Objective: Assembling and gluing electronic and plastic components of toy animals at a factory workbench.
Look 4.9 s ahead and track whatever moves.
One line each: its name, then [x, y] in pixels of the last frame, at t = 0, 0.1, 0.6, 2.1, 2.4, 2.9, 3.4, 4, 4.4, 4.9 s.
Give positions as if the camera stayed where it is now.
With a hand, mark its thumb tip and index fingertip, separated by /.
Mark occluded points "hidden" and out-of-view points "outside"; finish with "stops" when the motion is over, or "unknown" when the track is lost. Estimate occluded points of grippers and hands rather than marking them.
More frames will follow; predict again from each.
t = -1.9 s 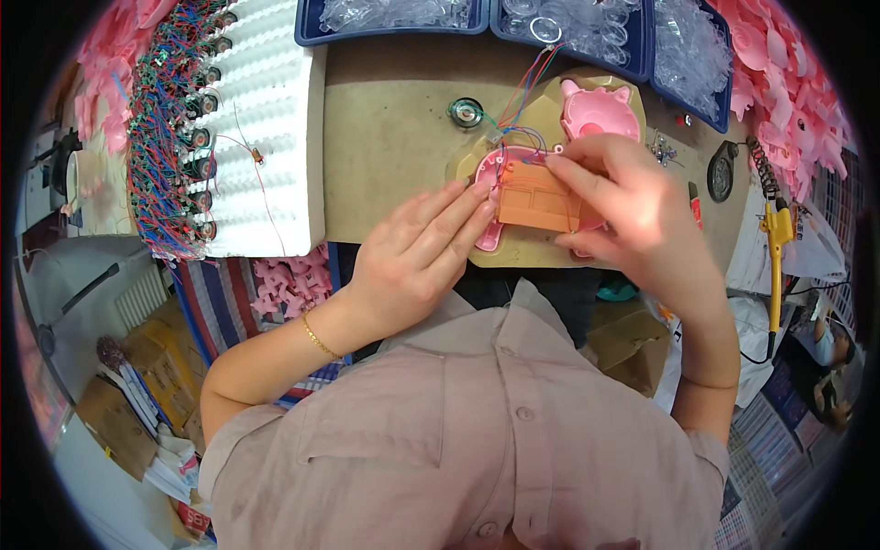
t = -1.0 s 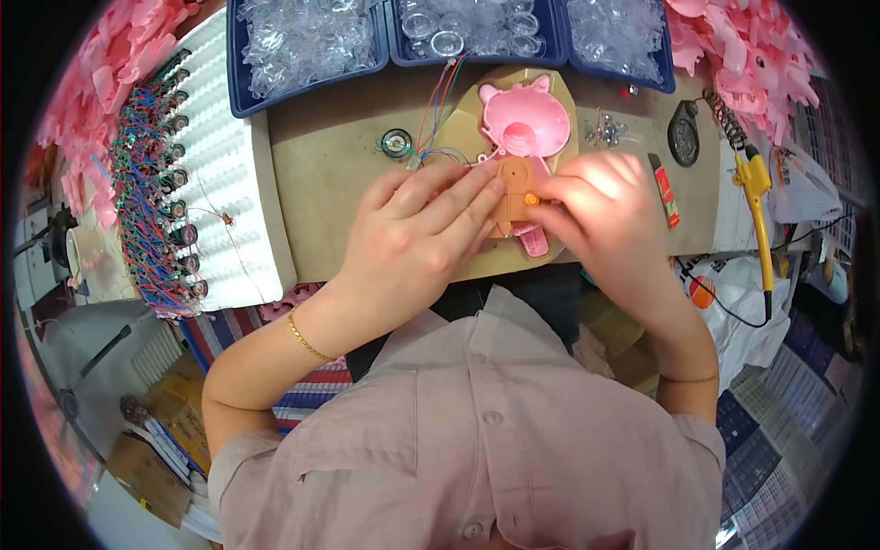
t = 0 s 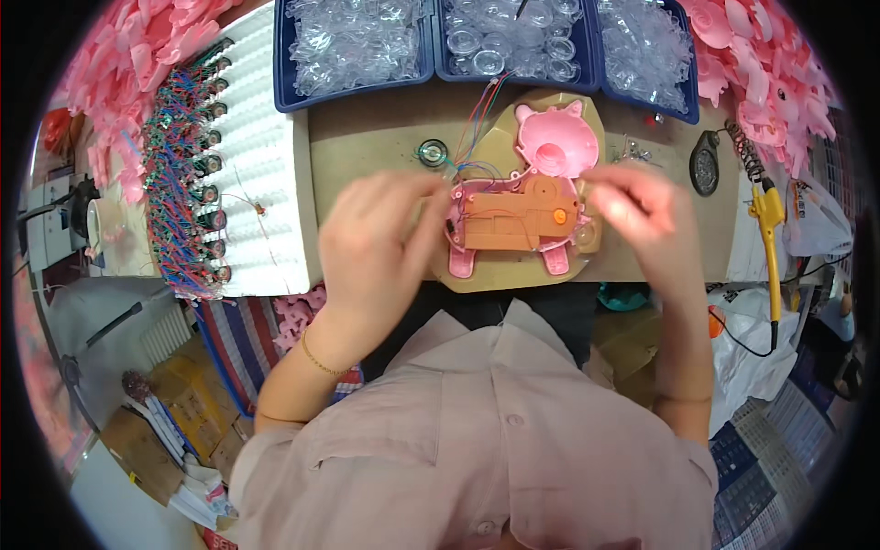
small round wired speaker: [432, 153] [432, 153] [475, 129] [550, 151] [540, 154] stops
small LED on wires: hidden hidden hidden hidden hidden hidden hidden [570, 290] [473, 295] [544, 311]
left hand: [455, 208]/[447, 192] [453, 174]/[435, 170] [486, 190]/[475, 164] [482, 173]/[476, 169] [493, 178]/[486, 176] [484, 170]/[483, 168] [491, 239]/[502, 213] [517, 246]/[537, 220] [496, 250]/[509, 225] [508, 252]/[532, 231]
right hand: [582, 196]/[575, 174] [526, 141]/[520, 148] [562, 145]/[536, 121] [562, 159]/[570, 139] [557, 158]/[559, 144] [556, 164]/[562, 158] [553, 256]/[555, 218] [571, 295]/[584, 257] [598, 232]/[586, 232] [588, 274]/[582, 279]

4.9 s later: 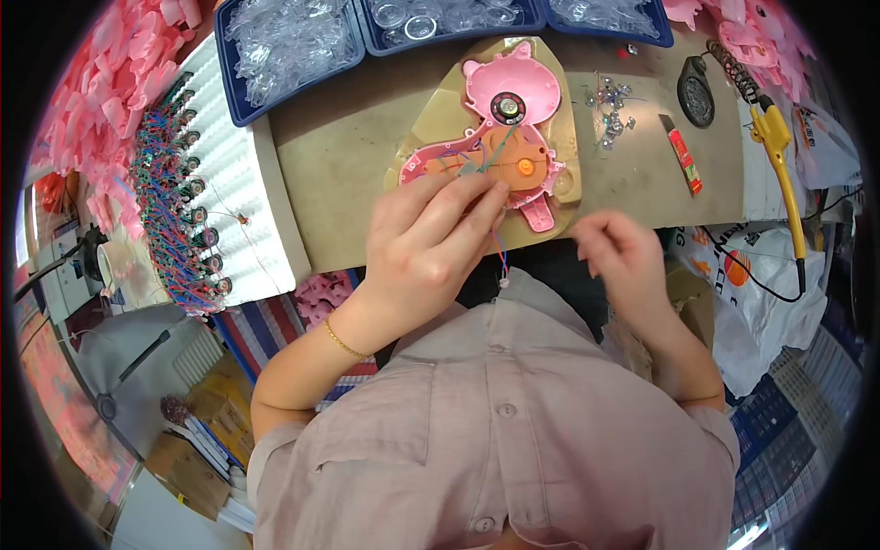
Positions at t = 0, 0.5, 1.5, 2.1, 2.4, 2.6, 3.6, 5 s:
clear plastic ring fitting: hidden hidden hidden hidden hidden hidden [559, 14] [557, 179]
left hand: [485, 215]/[501, 188] [491, 230]/[508, 198] [493, 235]/[501, 212] [498, 235]/[507, 208] [491, 242]/[511, 207] [495, 246]/[512, 210] unknown
right hand: [581, 227]/[576, 234] [573, 168]/[576, 157] [561, 172]/[563, 163] [564, 178]/[571, 160] [570, 163]/[572, 140] [534, 17]/outside [552, 31]/outside [581, 215]/[589, 175]

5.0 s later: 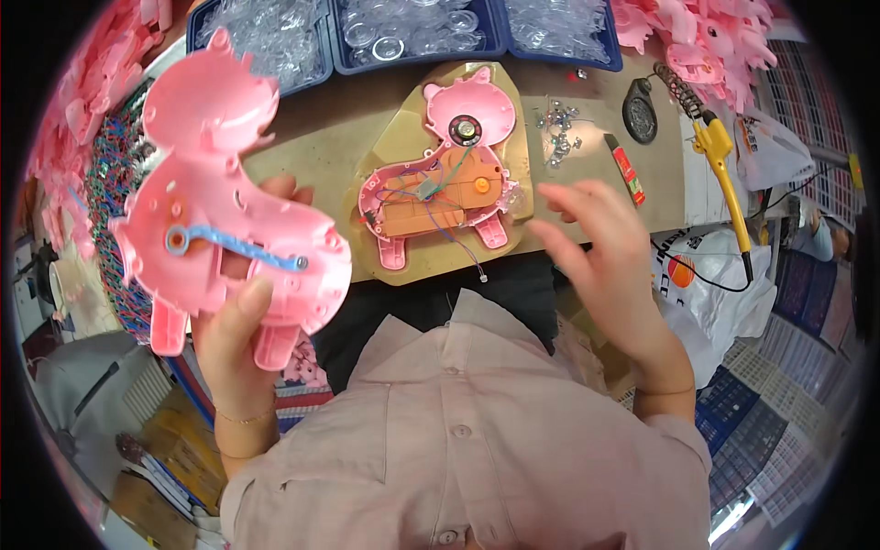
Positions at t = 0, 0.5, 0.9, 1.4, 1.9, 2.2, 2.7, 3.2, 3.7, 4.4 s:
pink pony shell half with blue linkage: [227, 213] [270, 189] [310, 172] [394, 164] [397, 164] [401, 162] [507, 182] [506, 163] [496, 159] [438, 178]
small LED on wires: [483, 278] [483, 278] [452, 280] [433, 246] [410, 205] [411, 204] hidden hidden hidden hidden
left hand: [255, 274]/[234, 176] [265, 211]/[268, 170] [273, 201]/[293, 174] [400, 227]/[379, 182] [409, 229]/[384, 187] [412, 226]/[387, 183] [423, 204]/[466, 158] [430, 238]/[441, 190] [438, 251]/[468, 203] [370, 252]/[369, 212]
right hand: [537, 230]/[546, 192] [528, 215]/[526, 187] [471, 283]/[460, 271] [438, 224]/[430, 210] [431, 214]/[435, 202] [432, 215]/[440, 207] [517, 172]/[502, 139] [485, 187]/[458, 141] [464, 170]/[455, 127] [488, 231]/[411, 156]

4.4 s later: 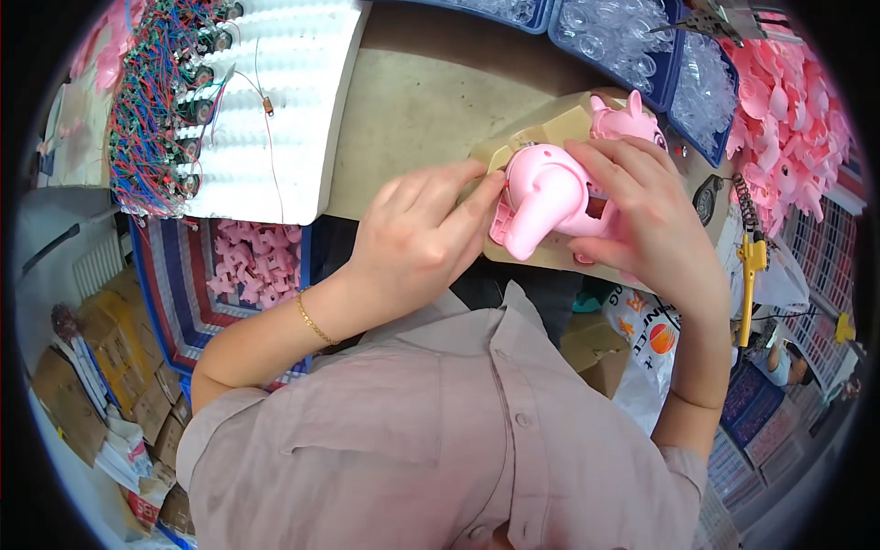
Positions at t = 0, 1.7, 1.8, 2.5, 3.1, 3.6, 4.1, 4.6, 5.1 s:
black auto-feed electric screwdriver: hidden hidden hidden hidden hidden [833, 152] hidden [846, 259] hidden
left hand: [471, 214]/[504, 178] [562, 237]/[601, 176] [564, 236]/[604, 176] [574, 223]/[612, 179] [617, 223]/[634, 148] [617, 222]/[639, 150] [585, 196]/[632, 144] [586, 188]/[620, 144] [596, 172]/[630, 143]
right hand: [591, 246]/[573, 151] [643, 122]/[638, 119] [638, 103]/[631, 103] [836, 146]/[815, 148] unknown

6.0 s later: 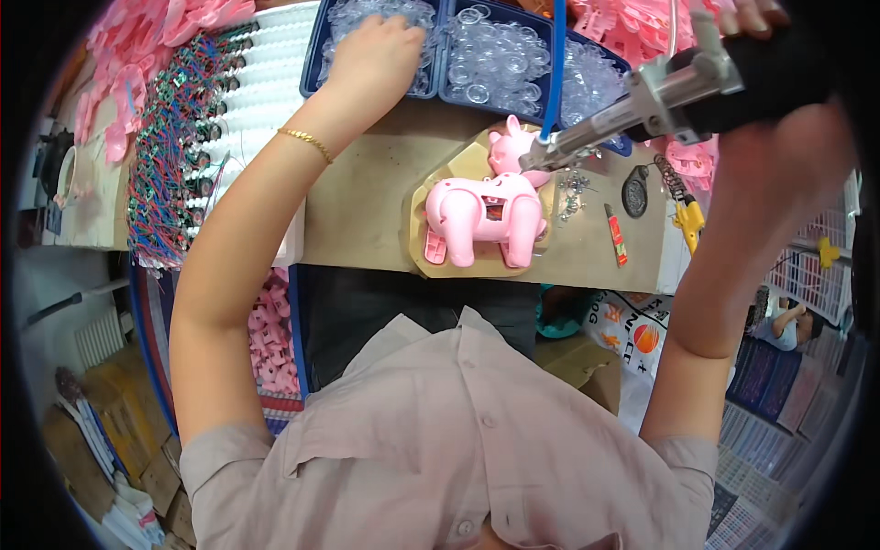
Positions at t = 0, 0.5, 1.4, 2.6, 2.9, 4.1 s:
black auto-feed electric screwdriver: [763, 71] [712, 107] [670, 62] [605, 9] [592, 1] [492, 54]
small clear plastic insert: hidden hidden hidden hidden [446, 192] [491, 199]
left hand: [407, 53]/[409, 38] [409, 14]/[411, 8] [452, 295]/[448, 287] [441, 306]/[436, 306] [435, 205]/[439, 178] [460, 234]/[478, 195]
right hand: [809, 85]/[765, 66] [778, 93]/[738, 67] unknown

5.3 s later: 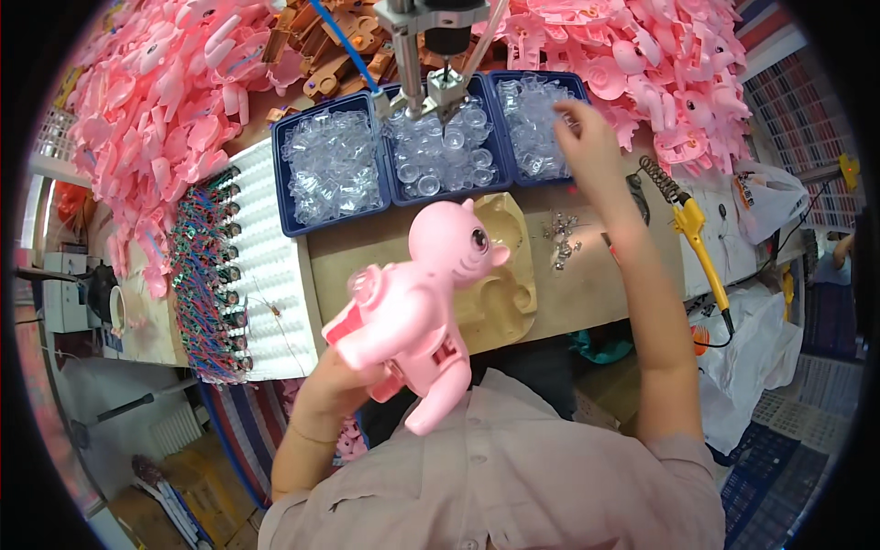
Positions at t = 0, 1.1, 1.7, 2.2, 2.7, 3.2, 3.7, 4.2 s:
pink pony shell half with speaker socket: [401, 300] [388, 305] [441, 367] [412, 365] [301, 442] hidden hidden hidden
pink pony shell half with blue linkage: [429, 311] [421, 293] [431, 336] [409, 336] [296, 422] hidden hidden hidden
clear plastic ring fitting: [366, 286] [335, 325] [392, 394] [368, 375] hidden hidden hidden hidden
left hand: [386, 362]/[402, 286] [426, 368]/[389, 288] [434, 367]/[421, 324] [422, 387]/[409, 334] [279, 438]/[284, 418] [346, 435]/[353, 428] [329, 110]/[321, 114] [363, 6]/outside
right hand: [554, 126]/[552, 107] [429, 355]/[457, 269] [551, 273]/[514, 240] [472, 281]/[430, 251] [483, 275]/[463, 272] [528, 245]/[541, 248] [566, 20]/outside [607, 43]/[642, 22]

